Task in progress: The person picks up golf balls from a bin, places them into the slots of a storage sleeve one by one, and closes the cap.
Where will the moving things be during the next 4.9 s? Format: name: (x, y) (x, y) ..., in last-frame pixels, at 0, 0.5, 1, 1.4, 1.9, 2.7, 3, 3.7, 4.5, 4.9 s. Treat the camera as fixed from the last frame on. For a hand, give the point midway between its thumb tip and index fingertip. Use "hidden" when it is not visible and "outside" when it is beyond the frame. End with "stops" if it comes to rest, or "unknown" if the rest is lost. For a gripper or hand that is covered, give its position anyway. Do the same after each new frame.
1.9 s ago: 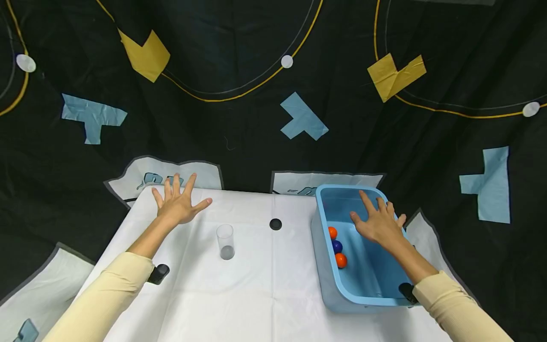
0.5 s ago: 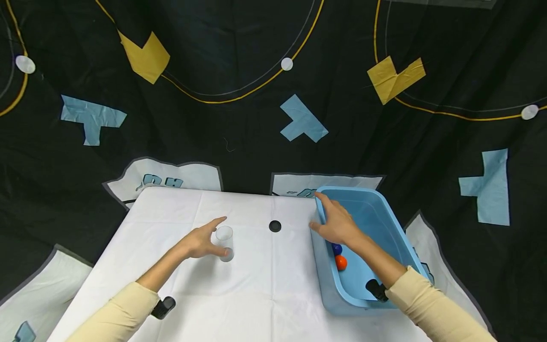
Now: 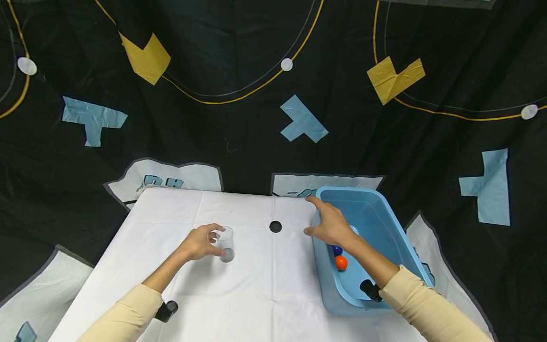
clear plastic golf ball sleeve: (226, 244) (227, 243) (233, 232) (238, 228) (245, 226) (244, 227) (243, 226) (241, 227) (244, 227) (248, 226)
orange golf ball: (341, 263) (341, 263) (341, 263) (341, 263) (341, 263) (341, 263) (341, 263) (342, 263) (346, 257) (349, 244)
left hand: (226, 243) (228, 241) (237, 229) (245, 223) (254, 222) (254, 223) (252, 223) (250, 224) (255, 224) (258, 222)
right hand: (307, 213) (310, 212) (326, 205) (344, 207) (350, 222) (347, 246) (346, 250) (340, 258) (345, 252) (346, 240)

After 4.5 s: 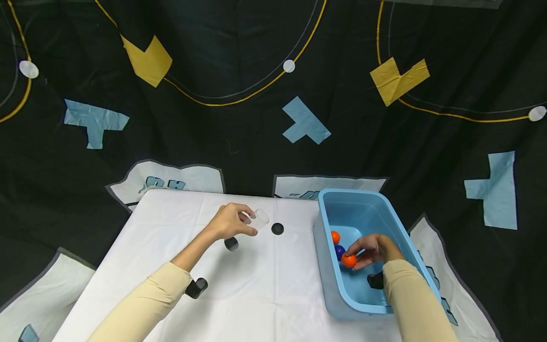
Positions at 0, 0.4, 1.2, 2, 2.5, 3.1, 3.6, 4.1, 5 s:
clear plastic golf ball sleeve: (246, 230) (250, 229) (260, 230) (268, 231) (268, 232) (269, 231) (265, 230) (260, 230) (257, 231)
orange golf ball: (349, 260) (352, 247) (332, 212) (290, 217) (288, 219) (277, 225) (256, 239) (250, 240) (246, 241)
left hand: (257, 227) (260, 225) (272, 227) (282, 228) (282, 228) (283, 226) (279, 225) (273, 225) (269, 226)
right hand: (348, 255) (349, 243) (330, 209) (289, 213) (286, 215) (287, 214) (289, 210) (325, 202) (345, 234)

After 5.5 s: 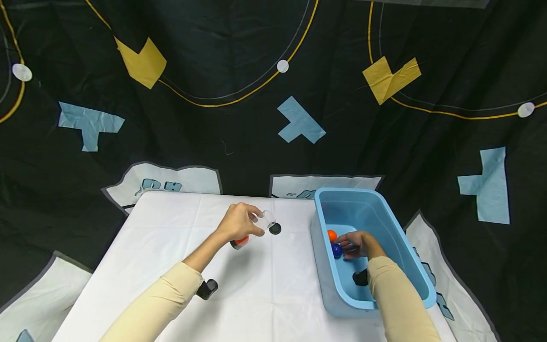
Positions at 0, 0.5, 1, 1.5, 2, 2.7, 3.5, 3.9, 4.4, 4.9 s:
dark blue golf ball: (337, 251) (337, 251) (337, 249) (339, 230) (337, 211) (297, 212) (280, 219) (280, 219) (263, 227) (257, 232)
right hand: (340, 244) (338, 248) (338, 244) (340, 226) (337, 207) (297, 209) (277, 216) (277, 217) (276, 218) (294, 205)

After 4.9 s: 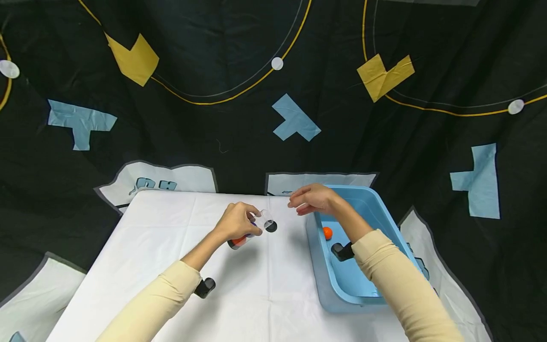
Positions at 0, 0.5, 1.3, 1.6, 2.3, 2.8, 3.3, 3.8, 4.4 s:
orange golf ball: (327, 234) (327, 234) (327, 234) (327, 234) (327, 235) (330, 232) (334, 205) (304, 199) (277, 214)
right hand: (289, 203) (331, 204) (334, 226) (332, 230) (327, 231) (332, 229) (337, 202) (304, 197) (276, 212)

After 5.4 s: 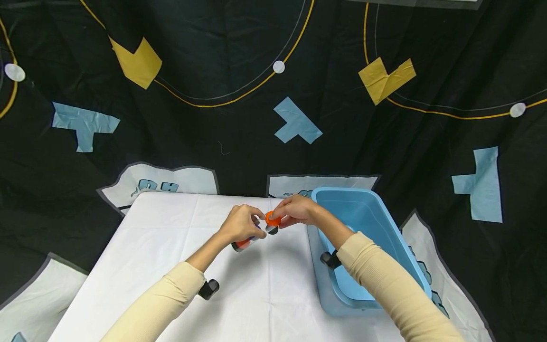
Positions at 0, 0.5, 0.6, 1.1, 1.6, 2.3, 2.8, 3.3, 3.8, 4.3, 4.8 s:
clear plastic golf ball sleeve: (254, 233) (253, 232) (251, 233) (237, 234) (229, 234) (228, 236) (228, 236) (227, 235) (232, 233) (238, 233) (244, 233)
orange golf ball: (243, 242) (241, 241) (240, 241) (226, 243) (219, 244) (218, 246) (217, 246) (218, 245) (222, 243) (229, 242) (234, 243)
dark blue golf ball: (254, 233) (253, 233) (251, 234) (236, 235) (229, 236) (228, 238) (228, 238) (227, 237) (232, 235) (238, 235) (245, 235)
orange golf ball: (273, 219) (265, 222) (263, 223) (248, 224) (240, 224) (239, 226) (239, 226) (238, 224) (243, 223) (249, 223) (256, 224)
black round sleeve cap: (272, 230) (272, 230) (272, 230) (272, 230) (272, 230) (271, 228) (271, 228) (268, 214) (267, 200) (271, 215) (274, 217)
left hand: (267, 228) (265, 227) (264, 227) (250, 227) (242, 227) (240, 230) (240, 229) (240, 228) (244, 227) (251, 226) (258, 227)
right hand: (272, 217) (273, 217) (273, 216) (275, 206) (273, 214) (274, 227) (273, 230) (270, 216) (270, 204) (273, 219) (275, 220)

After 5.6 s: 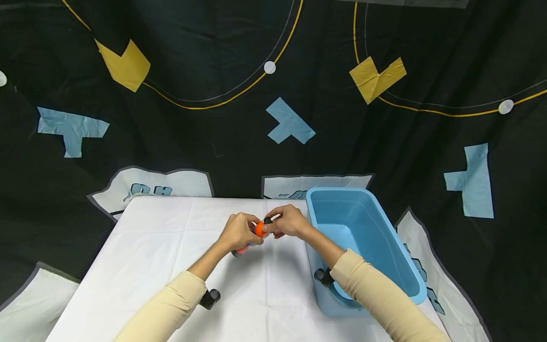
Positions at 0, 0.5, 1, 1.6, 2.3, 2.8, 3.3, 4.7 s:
orange golf ball: (242, 248) (245, 252) (244, 255) stops
orange golf ball: (260, 230) (260, 234) (258, 238) stops
black round sleeve cap: (268, 223) (268, 228) (266, 234) (263, 234) (262, 235) (262, 235) (263, 235) (259, 232)
left hand: (264, 235) (264, 238) (262, 241) (255, 248) stops
right hand: (265, 224) (265, 227) (263, 231) (261, 233) (259, 234) (259, 234) (260, 235) (264, 227)

